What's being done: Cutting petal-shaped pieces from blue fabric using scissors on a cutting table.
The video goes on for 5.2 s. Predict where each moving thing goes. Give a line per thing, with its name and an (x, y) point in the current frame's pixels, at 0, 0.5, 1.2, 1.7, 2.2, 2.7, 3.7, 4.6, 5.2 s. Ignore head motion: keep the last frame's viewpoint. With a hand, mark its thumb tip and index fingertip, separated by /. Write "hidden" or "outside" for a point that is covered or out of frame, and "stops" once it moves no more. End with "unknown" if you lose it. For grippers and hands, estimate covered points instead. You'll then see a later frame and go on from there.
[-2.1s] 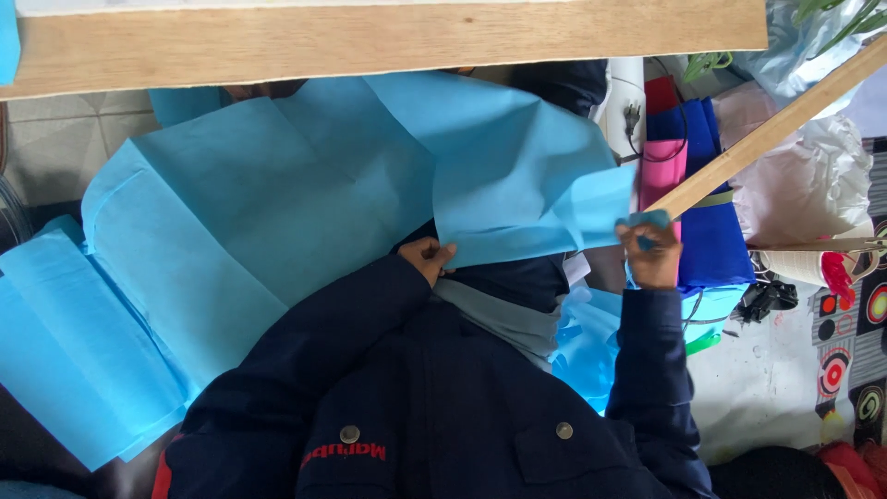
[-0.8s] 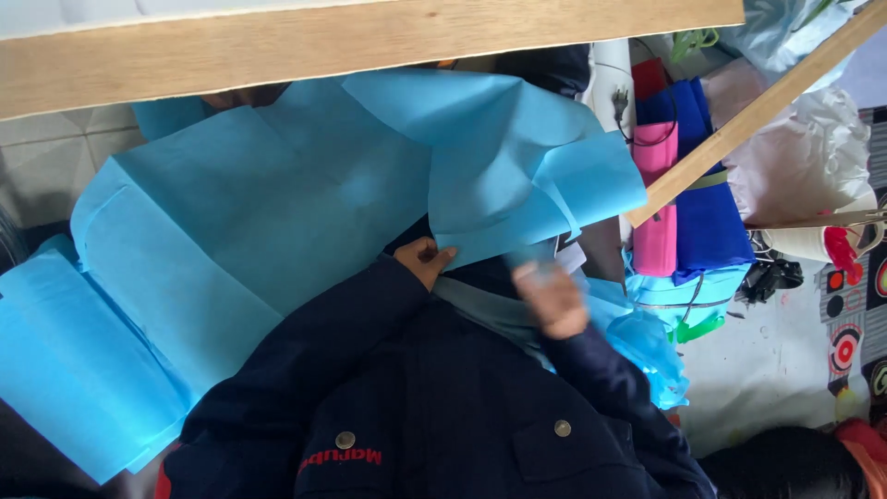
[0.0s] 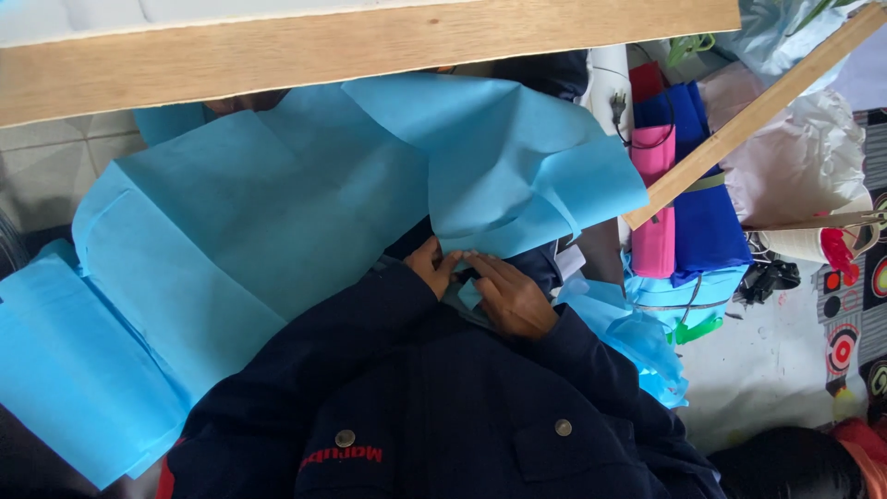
blue fabric petal piece: (470, 292) (519, 262) (480, 284) (509, 269) (535, 243) (478, 287) (513, 240) (452, 251) (474, 268)
left hand: (457, 250)/(453, 254) (451, 246)/(446, 255) (458, 247)/(452, 240) (459, 263)/(452, 265) (444, 275)/(438, 279) (451, 262)/(451, 272) (440, 227)/(460, 237) (436, 209)/(450, 216) (462, 232)/(443, 264)
right hand: (477, 287)/(476, 279) (528, 268)/(519, 232) (487, 284)/(470, 256) (517, 279)/(498, 238) (538, 241)/(532, 224) (486, 301)/(467, 261) (549, 258)/(549, 247) (478, 271)/(486, 287) (461, 309)/(489, 275)

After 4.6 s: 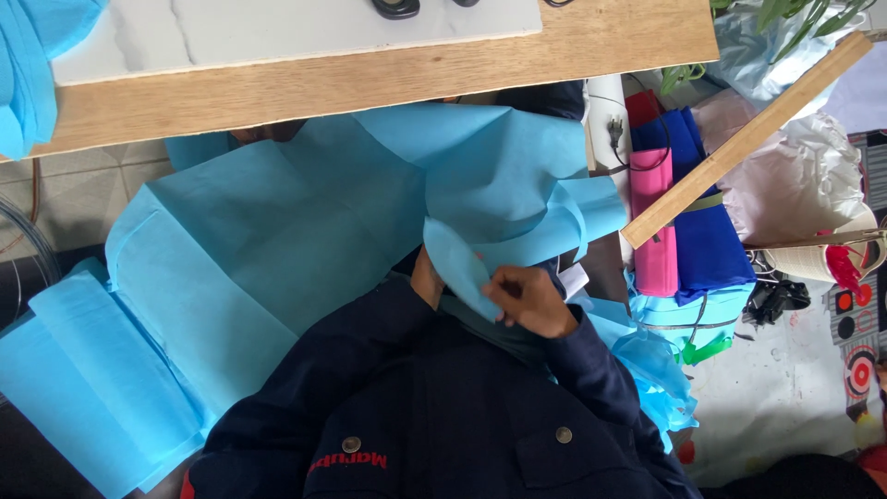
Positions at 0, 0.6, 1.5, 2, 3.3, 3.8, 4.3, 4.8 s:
blue fabric petal piece: (462, 269) (483, 285) (511, 255) (481, 268) (482, 264) (480, 267) (476, 264) (473, 260)
left hand: (446, 229)/(459, 237) (471, 251)/(453, 282) (429, 247)/(478, 272) (464, 254)/(452, 285) (472, 271)/(466, 260) (462, 267)/(462, 260) (462, 273)/(453, 247) (448, 262)/(449, 248)
right hand: (486, 288)/(495, 303) (470, 324)/(497, 291) (498, 256)/(505, 256) (539, 239)/(510, 230) (497, 254)/(499, 255) (492, 255)/(494, 255) stops

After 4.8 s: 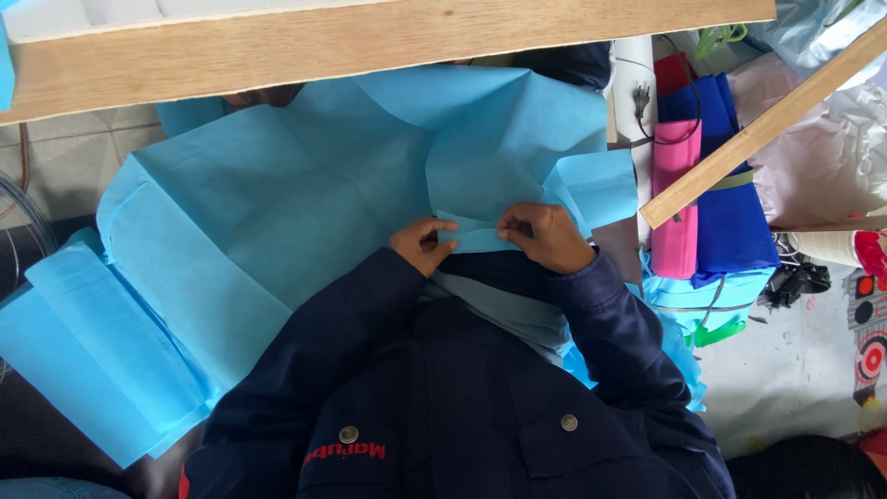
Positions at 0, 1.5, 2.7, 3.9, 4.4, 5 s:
left hand: (453, 240)/(455, 226) (453, 243)/(457, 238) (454, 254)/(456, 240) (451, 265)/(455, 251) stops
right hand: (499, 231)/(503, 228) (504, 232)/(506, 223) (511, 228)/(510, 235) (524, 231)/(522, 237) (522, 228)/(527, 238) (525, 227)/(531, 239)

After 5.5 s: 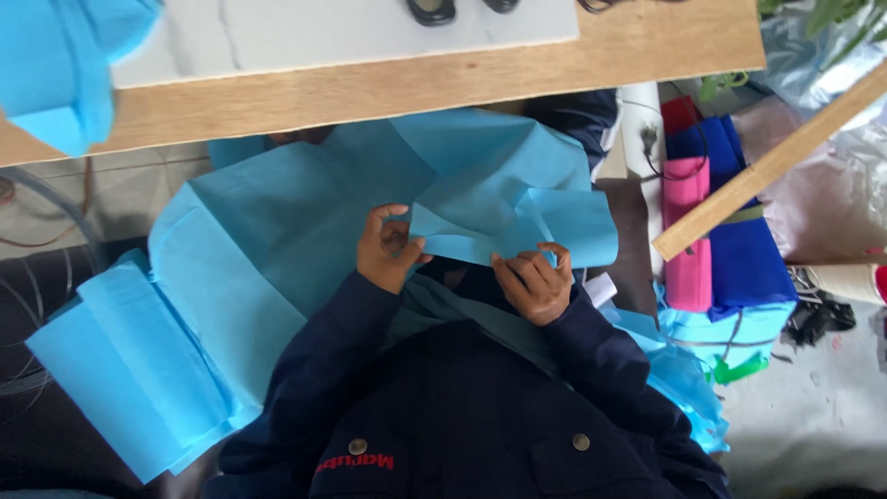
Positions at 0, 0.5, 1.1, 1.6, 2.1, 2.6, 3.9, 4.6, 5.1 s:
large light blue fabric sheet: (367, 201) (341, 192) (332, 204) (336, 202) (329, 209) (328, 211) (326, 211) (310, 218) (348, 201)
blue fabric petal piece: (460, 247) (432, 244) (402, 215) (387, 222) (359, 211) (366, 218) hidden (404, 145) (428, 154)
black-handled scissors: (455, 7) (455, 7) (455, 7) (455, 7) (455, 7) (455, 7) outside (539, 281) (543, 281)
left hand: (420, 238)/(406, 211) (401, 221)/(353, 198) (401, 241)/(360, 205) (430, 227)/(434, 221) (421, 224)/(409, 210) (426, 230)/(418, 218) (463, 166)/(451, 143) (460, 168)/(449, 146) (492, 186)/(477, 160)
right hand: (496, 253)/(495, 268) (467, 263)/(472, 282) (436, 245)/(437, 251) (439, 244)/(441, 253) (465, 255)/(462, 257) (444, 252)/(443, 254) (431, 4)/outside (527, 353)/(534, 287) (544, 330)/(502, 281)

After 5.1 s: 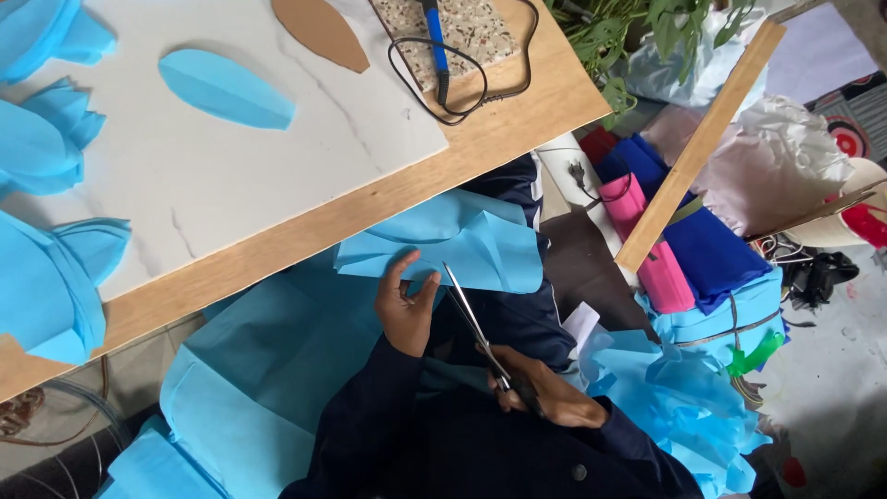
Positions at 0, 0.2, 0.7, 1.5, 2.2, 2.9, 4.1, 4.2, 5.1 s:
large light blue fabric sheet: (319, 326) (318, 324) (318, 328) (318, 329) (312, 332) (312, 334) (321, 343) (321, 344) (319, 336)
blue fabric petal piece: (376, 265) (374, 268) (374, 273) (374, 277) (373, 277) (370, 277) (381, 282) stops
left hand: (437, 273)/(419, 255) (437, 280)/(418, 259) (441, 284)/(420, 262) (442, 288)/(420, 264) (444, 293)/(421, 265) (442, 303)/(410, 260) (454, 328)/(414, 262) stops
right hand: (510, 389)/(474, 350) (495, 385)/(468, 337) (490, 385)/(467, 335) (488, 388)/(471, 334) (490, 393)/(472, 338) (491, 403)/(478, 348) (503, 423)/(487, 358) stops

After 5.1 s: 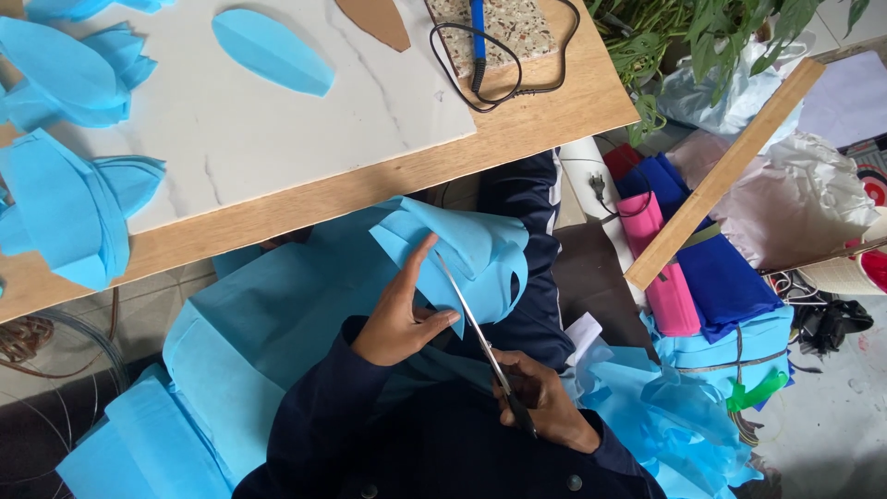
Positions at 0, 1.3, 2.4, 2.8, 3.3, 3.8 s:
large light blue fabric sheet: (330, 298) (338, 294) (345, 299) (321, 303) (316, 309) (319, 311)
blue fabric petal piece: (398, 254) (398, 258) (436, 289) (441, 304) stops
black-handled scissors: (489, 353) (542, 303) (533, 285) stops
left hand: (457, 313)/(433, 237) (450, 315)/(429, 238) (473, 337)/(466, 265) (418, 294)/(393, 263) (414, 291)/(382, 289) (414, 295)/(405, 274)
right hand: (497, 418)/(489, 352) (526, 341)/(544, 308) (477, 318)/(487, 337) (470, 328)/(481, 342) (466, 330)/(476, 340) (462, 328)/(473, 342)

